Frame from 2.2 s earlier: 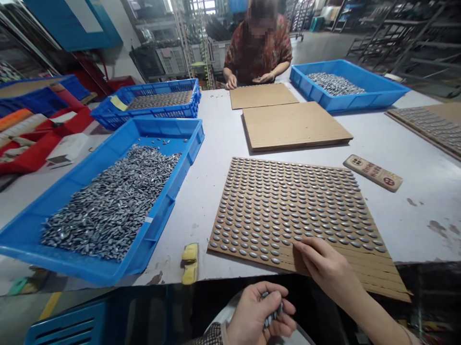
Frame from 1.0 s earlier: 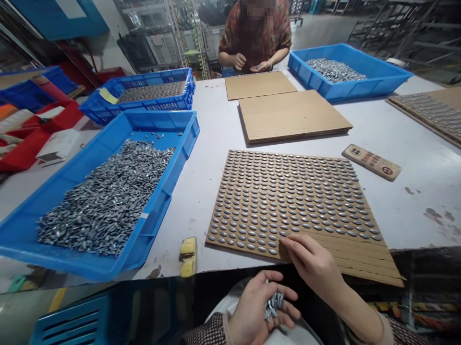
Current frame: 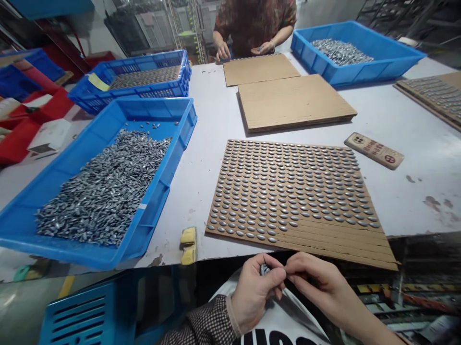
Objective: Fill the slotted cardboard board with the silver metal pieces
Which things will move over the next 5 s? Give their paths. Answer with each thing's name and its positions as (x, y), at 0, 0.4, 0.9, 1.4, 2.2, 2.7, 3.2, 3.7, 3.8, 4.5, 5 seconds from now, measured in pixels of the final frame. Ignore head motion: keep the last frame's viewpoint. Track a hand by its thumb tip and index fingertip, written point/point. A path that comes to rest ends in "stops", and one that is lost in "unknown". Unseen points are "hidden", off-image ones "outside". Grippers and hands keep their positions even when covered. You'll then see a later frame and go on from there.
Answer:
handful of silver metal pieces: (265, 271) (273, 288) (273, 285) (271, 284) (267, 278) (269, 285) (269, 289) (267, 284) (267, 286) (277, 296) (273, 283)
silver oval metal piece: (285, 274) (292, 228) stops
silver oval metal piece: hidden hidden hidden hidden (279, 265) (285, 257) (281, 234) stops
left hand: (285, 269)/(279, 268) (278, 273)/(280, 267) (277, 266)/(282, 266) (280, 271)/(281, 268) (280, 267)/(279, 263) (274, 268)/(280, 262) (278, 275)/(279, 268) (266, 266)/(276, 260) (269, 267)/(276, 260) (284, 291)/(294, 275) (282, 286)/(285, 269)
right hand: (294, 274)/(287, 279) (303, 237)/(291, 232) (301, 235)/(290, 232) (300, 236)/(291, 232) (301, 257)/(290, 249) (296, 268)/(284, 257) (289, 240)/(279, 237) (289, 244)/(279, 237) (288, 253)/(277, 243) (292, 279)/(285, 287) (310, 254)/(301, 253)

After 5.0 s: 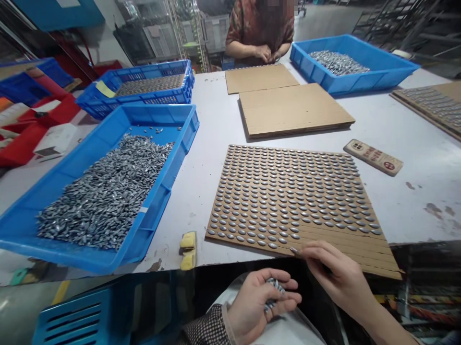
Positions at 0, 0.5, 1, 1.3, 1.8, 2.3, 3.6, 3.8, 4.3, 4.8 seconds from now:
silver oval metal piece: hidden hidden hidden hidden hidden hidden hidden (283, 275) (283, 248) (283, 248)
left hand: (283, 294)/(286, 276) (285, 270)/(291, 267) (283, 273)/(288, 267) (280, 274)/(285, 267) (279, 276)/(283, 268) (277, 274)/(282, 267) (275, 269)/(283, 269) (282, 275)/(279, 277) (280, 286)/(281, 272) (282, 283)/(280, 267)
right hand: (311, 260)/(302, 259) (304, 256)/(291, 245) (300, 250)/(294, 248) (303, 257)/(291, 247) (301, 247)/(292, 243) (301, 247)/(292, 243) (295, 283)/(285, 281) (295, 284)/(284, 283) (293, 257)/(280, 251) (295, 258)/(280, 250)

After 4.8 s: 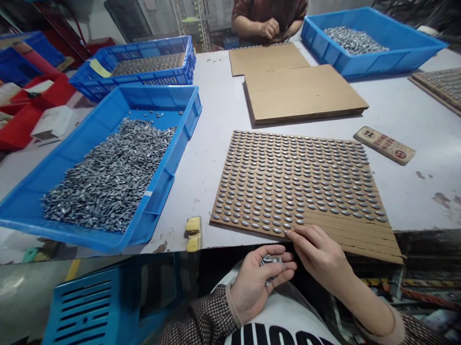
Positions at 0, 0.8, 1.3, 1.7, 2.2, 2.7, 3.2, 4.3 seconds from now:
handful of silver metal pieces: (271, 267) (281, 277) (284, 274) (287, 276) (281, 255) (288, 277) (292, 277) (299, 272)
silver oval metal piece: hidden (290, 260) (298, 234) stops
silver oval metal piece: hidden hidden hidden hidden (304, 254) (314, 214) (308, 210) (312, 209)
left hand: (286, 265)/(283, 250) (292, 265)/(293, 253) (299, 271)/(296, 259) (292, 260)/(296, 257) (306, 255)/(300, 251) (296, 258)/(300, 252) (299, 250)/(304, 261) (315, 260)/(317, 247)
right hand: (298, 242)/(284, 235) (304, 271)/(290, 264) (310, 242)/(297, 237) (308, 241)/(296, 236) (316, 258)/(307, 253) (326, 223)/(313, 216) (320, 219)/(305, 212) (332, 241)/(319, 236)

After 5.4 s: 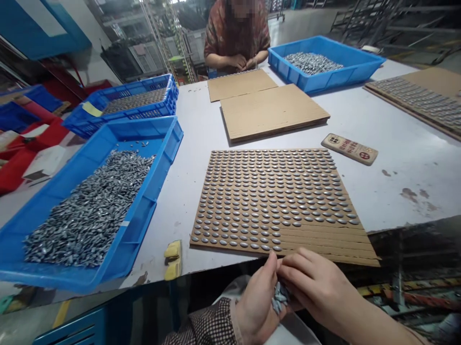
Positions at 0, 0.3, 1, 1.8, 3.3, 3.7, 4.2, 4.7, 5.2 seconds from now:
handful of silver metal pieces: (279, 297) (285, 303) (282, 294) (276, 290) (279, 292) (279, 304) (278, 291) (270, 282) (272, 293)
silver oval metal piece: hidden hidden (301, 235) (285, 230) stops
silver oval metal piece: hidden hidden hidden hidden (295, 257) (295, 231) stops
left hand: (276, 254)/(300, 262) (285, 261)/(307, 277) (297, 279)/(291, 271) (282, 274)/(285, 268) (293, 278)/(295, 265) (296, 283)/(295, 277) (287, 272)/(290, 269) (293, 277)/(285, 273) (288, 274)/(283, 278)
right hand: (290, 277)/(279, 275) (292, 284)/(290, 288) (310, 239)/(302, 233) (298, 238)/(282, 232) (310, 268)/(294, 254) (306, 237)/(295, 233) (306, 236)/(295, 232) (294, 286)/(281, 278) (294, 290)/(288, 295)

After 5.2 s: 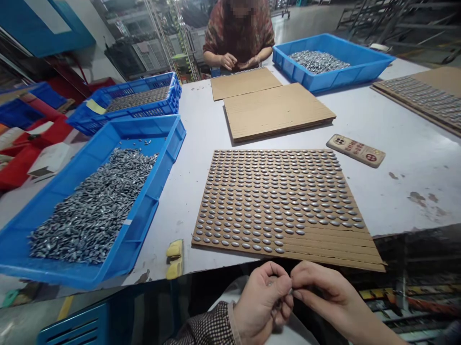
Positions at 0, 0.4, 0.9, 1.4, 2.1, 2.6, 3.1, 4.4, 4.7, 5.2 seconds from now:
handful of silver metal pieces: (274, 295) (271, 299) (279, 307) (275, 291) (276, 278) (285, 287) (286, 292) (286, 301) (281, 301) (284, 293)
silver oval metal piece: (292, 288) (296, 250) (290, 238) (289, 237) (290, 236) (290, 236) (290, 236) hidden hidden hidden
silver oval metal piece: hidden hidden hidden hidden (290, 270) (308, 249) (300, 236) hidden hidden (303, 238)
left hand: (291, 276)/(285, 280) (284, 283)/(283, 276) (285, 285)/(294, 287) (288, 279)/(288, 280) (295, 276)/(288, 274) (299, 287)/(296, 275) (290, 271)/(297, 271) (288, 273)/(291, 276) (290, 275)/(295, 283) (295, 279)/(290, 277)
right hand: (296, 292)/(290, 297) (305, 259)/(300, 260) (295, 241)/(290, 241) (298, 244)/(290, 240) (305, 285)/(292, 272) (317, 260)/(309, 254) (307, 242)/(301, 241) (299, 250)/(287, 247) (306, 256)/(293, 249) (306, 286)/(295, 279)

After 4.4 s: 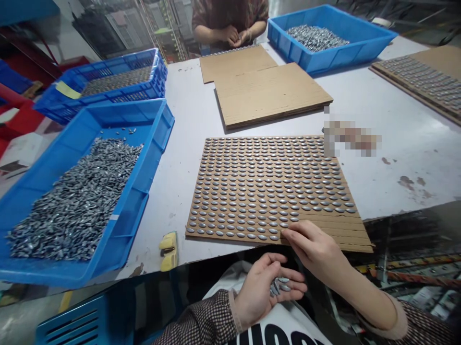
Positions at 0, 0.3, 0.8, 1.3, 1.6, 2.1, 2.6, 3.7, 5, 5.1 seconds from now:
handful of silver metal pieces: (279, 286) (274, 287) (278, 278) (284, 280) (284, 283) (279, 280) (276, 281) (272, 279) stops
silver oval metal piece: hidden hidden (287, 262) (298, 258) (298, 233) (296, 232) (296, 229) (296, 229) hidden hidden
left hand: (282, 259)/(284, 262) (284, 262)/(288, 268) (289, 265)/(284, 263) (295, 265)/(294, 258) (294, 283)/(291, 266) (285, 264)/(288, 260) (273, 254)/(282, 251) (280, 264)/(282, 260) (289, 267)/(286, 265) (294, 271)/(287, 269)
right hand: (293, 237)/(281, 235) (299, 243)/(287, 237) (299, 271)/(289, 265) (309, 268)/(300, 258) (310, 242)/(296, 235) (308, 244)/(292, 234) (294, 281)/(281, 278) (297, 252)/(281, 242) (300, 273)/(288, 266) (300, 273)/(288, 265)

